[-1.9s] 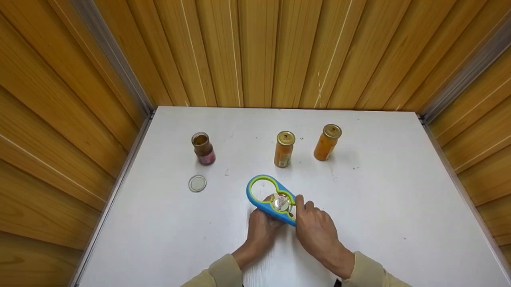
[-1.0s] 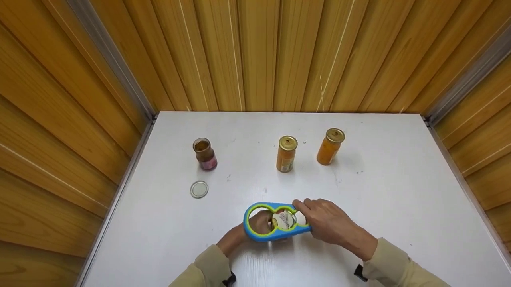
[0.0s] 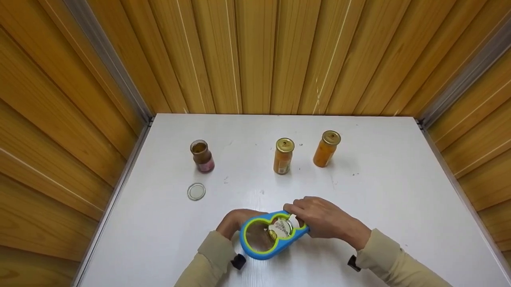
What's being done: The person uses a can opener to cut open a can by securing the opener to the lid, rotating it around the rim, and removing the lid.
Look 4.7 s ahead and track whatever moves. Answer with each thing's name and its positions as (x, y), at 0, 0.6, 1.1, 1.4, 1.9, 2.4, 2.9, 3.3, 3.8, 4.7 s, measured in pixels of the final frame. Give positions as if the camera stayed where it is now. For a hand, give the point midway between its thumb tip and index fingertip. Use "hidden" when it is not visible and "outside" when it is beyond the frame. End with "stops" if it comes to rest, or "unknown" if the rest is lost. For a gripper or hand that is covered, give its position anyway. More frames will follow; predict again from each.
blue and green jar opener: (276, 232) (292, 227) (301, 226) (302, 225) (305, 225) (306, 224) stops
short glass jar with yellowish contents: hidden (270, 230) (253, 222) (247, 215) (238, 200) (238, 190) (238, 178) (240, 166) (238, 154) (240, 150)
white printed jar lid: (281, 228) (297, 225) (305, 225) (307, 225) (310, 224) stops
left hand: (281, 234) (275, 236) (264, 227) (257, 219) (249, 203) (247, 191) (246, 176) (246, 165) (245, 154) (245, 151)
right hand: (296, 221) (313, 223) (320, 223) (322, 223) (324, 223) stops

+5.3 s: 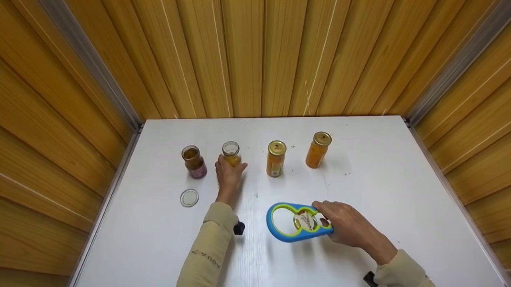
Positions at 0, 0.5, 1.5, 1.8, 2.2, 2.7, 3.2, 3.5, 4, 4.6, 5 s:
blue and green jar opener: (301, 221) (299, 219) (293, 217) (291, 217) (288, 217) (284, 220) (280, 223) stops
white printed jar lid: (305, 221) (303, 218) (297, 216) (295, 216) (292, 217) (288, 220) (285, 223) (285, 224) stops
left hand: (237, 161) (231, 169) (267, 196) (276, 208) (281, 212) (282, 214) (285, 218) (286, 218) (287, 220) stops
right hand: (321, 220) (319, 219) (312, 217) (311, 216) (307, 218) (304, 219) (300, 221) stops

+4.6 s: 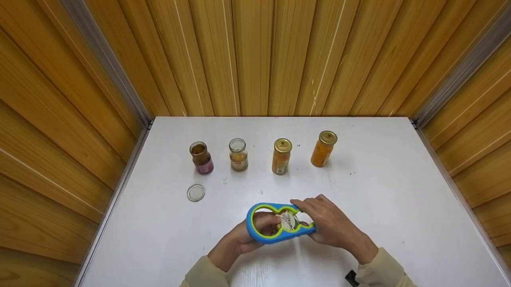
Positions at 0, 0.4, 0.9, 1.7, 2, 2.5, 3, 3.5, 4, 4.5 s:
blue and green jar opener: (282, 222) (283, 219) (291, 215) (298, 214) (299, 214) (301, 214) (302, 214) (302, 214) (306, 212) (311, 209)
white printed jar lid: (288, 221) (285, 219) (262, 208) (225, 177) (228, 174) (237, 181) (238, 188) stops
left hand: (291, 219) (289, 218) (262, 201) (228, 175) (236, 175) (244, 182) (245, 189) (245, 190) (242, 186) (251, 177)
right hand: (299, 219) (301, 217) (308, 215) (315, 216) (316, 216) (317, 216) (318, 217) (320, 217) (324, 215) (329, 213)

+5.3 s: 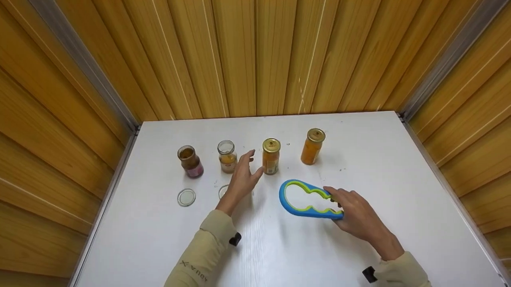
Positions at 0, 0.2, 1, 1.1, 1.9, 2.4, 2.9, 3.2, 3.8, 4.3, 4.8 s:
blue and green jar opener: (312, 200) (316, 198) (324, 195) (325, 194) (327, 186) (319, 183) (307, 184) (289, 193) (275, 203) stops
tall glass jar with orange contents: (271, 158) (271, 158) (270, 158) (270, 158) (271, 167) (272, 184) (273, 207) (275, 215) (277, 220) stops
gold metal jar lid: (271, 145) (271, 145) (271, 146) (271, 145) (272, 154) (274, 173) (275, 197) (277, 203) (279, 205) stops
left hand: (263, 161) (267, 158) (276, 153) (277, 153) (280, 161) (283, 180) (286, 203) (288, 209) (289, 210) stops
right hand: (330, 207) (334, 205) (341, 203) (342, 202) (346, 194) (340, 191) (328, 192) (311, 199) (300, 209) (300, 211) (305, 217)

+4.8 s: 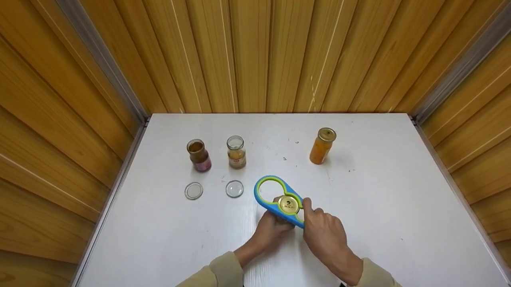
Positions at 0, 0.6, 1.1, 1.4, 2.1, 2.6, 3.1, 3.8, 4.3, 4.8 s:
blue and green jar opener: (283, 203) (283, 204) (283, 206) (285, 211) (287, 221) (284, 225) (291, 211) (317, 197) (328, 192) (334, 193)
tall glass jar with orange contents: (285, 220) (284, 220) (286, 222) (287, 227) (287, 230) (286, 231) (284, 229) (279, 222) (276, 213) (274, 203)
gold metal jar lid: (289, 205) (289, 207) (290, 208) (292, 213) (291, 217) (290, 220) (296, 208) (321, 196) (333, 192) (339, 193)
left hand: (297, 212) (297, 215) (299, 218) (300, 221) (291, 234) (291, 231) (287, 231) (290, 230) (288, 221) (286, 207)
right hand: (313, 217) (313, 218) (314, 218) (315, 219) (310, 209) (304, 211) (312, 203) (337, 198) (350, 196) (355, 197)

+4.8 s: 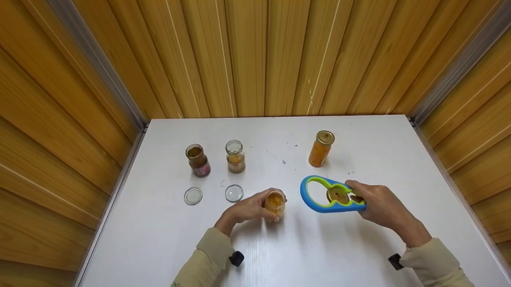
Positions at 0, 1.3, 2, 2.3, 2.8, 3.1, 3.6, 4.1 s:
tall glass jar with orange contents: (274, 206) (272, 168) (273, 156) stops
left hand: (286, 211) (282, 167) (282, 155) (282, 152) (279, 149) (278, 150) (275, 156) (272, 164)

